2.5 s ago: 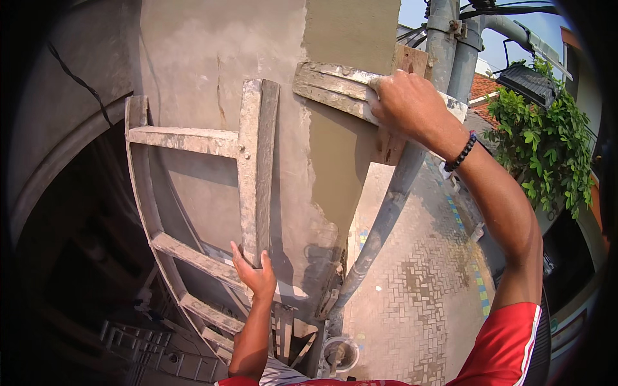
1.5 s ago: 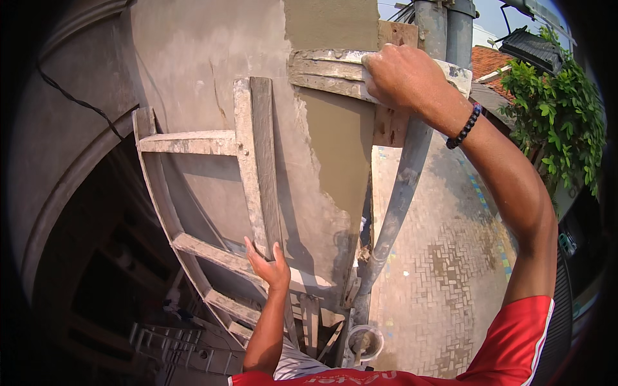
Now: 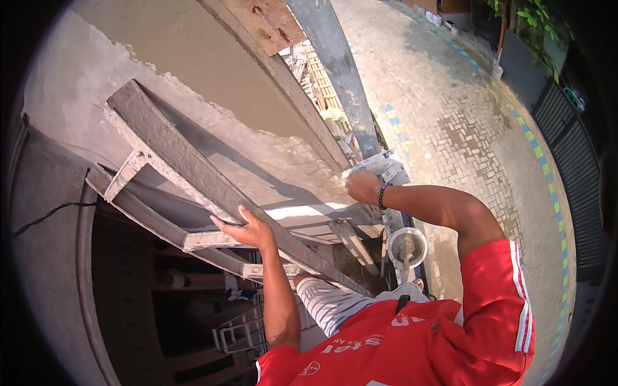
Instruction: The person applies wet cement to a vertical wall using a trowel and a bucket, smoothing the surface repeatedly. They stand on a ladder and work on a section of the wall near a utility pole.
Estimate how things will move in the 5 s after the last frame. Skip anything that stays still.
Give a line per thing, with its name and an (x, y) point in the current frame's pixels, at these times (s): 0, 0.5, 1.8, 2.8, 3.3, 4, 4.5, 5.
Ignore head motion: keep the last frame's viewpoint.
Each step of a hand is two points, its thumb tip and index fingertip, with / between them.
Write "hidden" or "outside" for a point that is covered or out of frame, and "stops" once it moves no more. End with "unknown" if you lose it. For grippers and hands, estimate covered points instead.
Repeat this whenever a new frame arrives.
long metal plastering trowel: (375, 171) (388, 234) hidden (91, 1) hidden hidden (279, 46) hidden
left hand: (240, 207)/(211, 217) (240, 208)/(211, 218) (254, 203)/(226, 210) (255, 203)/(228, 210) (259, 199)/(231, 206) stops
right hand: (355, 191)/(356, 190) (383, 222)/(374, 226) unknown

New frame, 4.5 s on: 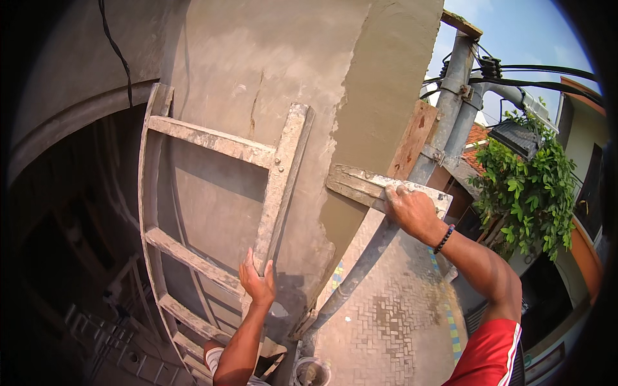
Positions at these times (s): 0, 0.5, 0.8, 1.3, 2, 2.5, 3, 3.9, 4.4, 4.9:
long metal plastering trowel: (388, 193) (436, 73) (375, 195) (359, 290) (445, 61) (366, 229) (337, 334) (358, 373) (363, 382) (367, 381)
left hand: (269, 263)/(248, 249) (273, 263)/(251, 249) (269, 265)/(248, 251) (271, 264)/(249, 250) (270, 265)/(249, 250) (267, 263)/(246, 250) (259, 260)/(234, 248) (247, 249)/(217, 237) stops
right hand: (394, 204)/(393, 190) (441, 65)/(446, 60) (381, 203)/(385, 193) (365, 284)/(362, 281) (443, 46)/(448, 44) (368, 234)/(375, 228) (340, 329)/(342, 328) (363, 370)/(356, 367) (368, 377)/(360, 374) (364, 380)/(357, 379)

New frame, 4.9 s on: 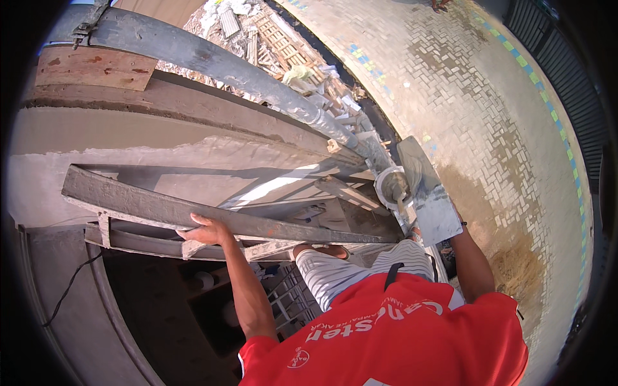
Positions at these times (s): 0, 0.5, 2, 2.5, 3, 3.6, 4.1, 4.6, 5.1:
long metal plastering trowel: (430, 191) (436, 182) (442, 158) (443, 150) (438, 158) (427, 178) (404, 165) (392, 168) (387, 176)
left hand: (191, 212)/(176, 231) (195, 211)/(180, 230) (203, 201)/(183, 220) (203, 199)/(182, 218) (203, 202)/(184, 221) (201, 207)/(184, 225) (208, 204)/(191, 221) (160, 205)/(153, 212) (157, 218)/(150, 226)
right hand: (425, 193)/(418, 193) (430, 197)/(432, 194) (443, 177)/(448, 169) (444, 173)/(450, 166) (438, 182)/(445, 178) (423, 202)/(427, 201) (375, 165)/(379, 166) (375, 158)/(377, 163) (385, 176)/(386, 182)

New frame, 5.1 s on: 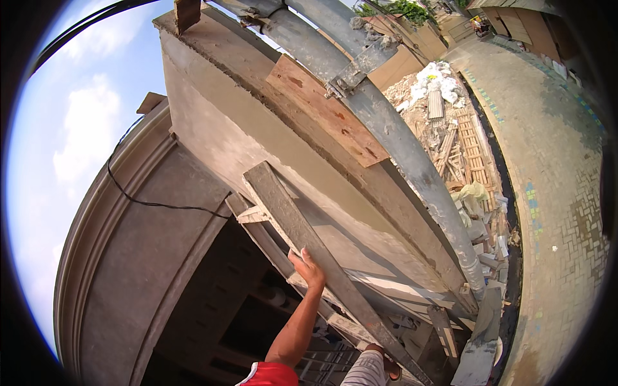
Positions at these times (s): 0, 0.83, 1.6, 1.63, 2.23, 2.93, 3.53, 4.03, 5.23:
long metal plastering trowel: (481, 343) (459, 288) (210, 37) (213, 43) (366, 189) (294, 115) (425, 287) (379, 222) (414, 215)
left hand: (303, 249)/(292, 247) (320, 245)/(307, 244) (333, 245)/(316, 241) (332, 244)/(316, 241) (330, 246)/(315, 243) (329, 244)/(315, 241) (325, 244)/(312, 242) (329, 242)/(314, 241) (436, 250)/(398, 242)
right hand: (479, 341)/(476, 347) (470, 287)/(466, 289) (192, 43)/(194, 26) (197, 47)/(199, 30) (373, 192)/(372, 183) (289, 112)/(293, 93) (425, 279)/(432, 275) (392, 231)/(392, 215) (434, 234)/(426, 226)

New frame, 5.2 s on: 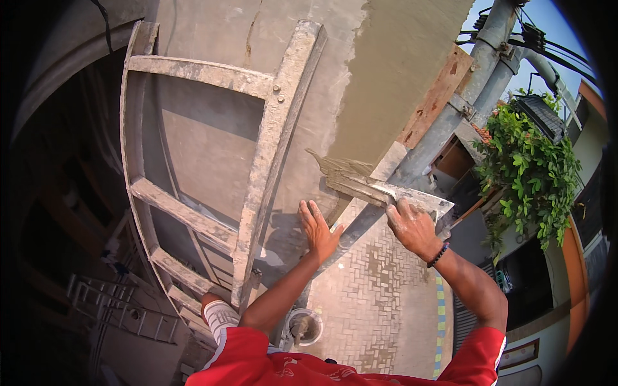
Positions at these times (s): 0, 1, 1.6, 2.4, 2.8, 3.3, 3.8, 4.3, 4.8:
long metal plastering trowel: (384, 195) (395, 106) (358, 240) (371, 176) (374, 179) (405, 118) (453, 64) (374, 162) (358, 245)
left hand: (341, 225)/(308, 202) (338, 223)/(303, 205) (328, 257)/(296, 240) (328, 235)/(299, 217) (312, 270)/(293, 250) (335, 254)/(315, 231) (312, 258)/(300, 235) (268, 200)/(228, 172) (269, 199)/(235, 177)
right hand: (395, 218)/(395, 209) (412, 123)/(416, 99) (363, 244)/(360, 229) (377, 186)/(377, 170) (393, 187)/(394, 175) (411, 130)/(414, 116) (466, 79)/(468, 65) (378, 168)/(382, 159) (364, 243)/(353, 242)

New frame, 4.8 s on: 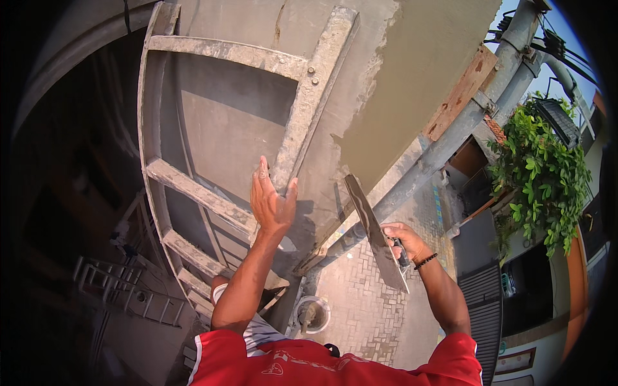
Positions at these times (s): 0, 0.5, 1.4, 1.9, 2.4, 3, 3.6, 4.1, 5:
long metal plastering trowel: (377, 234) (354, 204) (393, 200) (407, 158) (356, 248) (371, 201) (365, 261) (475, 70) (424, 134)
left hand: (292, 183)/(260, 159) (294, 181)/(266, 160) (294, 182)/(268, 163) (293, 182)/(267, 165) (296, 183)/(270, 166) (294, 182)/(269, 167) (292, 183)/(268, 169) stops
right hand: (383, 233)/(371, 231) (357, 219)/(352, 197) (397, 218)/(395, 194) (416, 185)/(424, 164) (354, 250)/(357, 244) (374, 213)/(374, 191) (378, 258)/(367, 252) (491, 88)/(495, 71) (433, 136)/(436, 131)

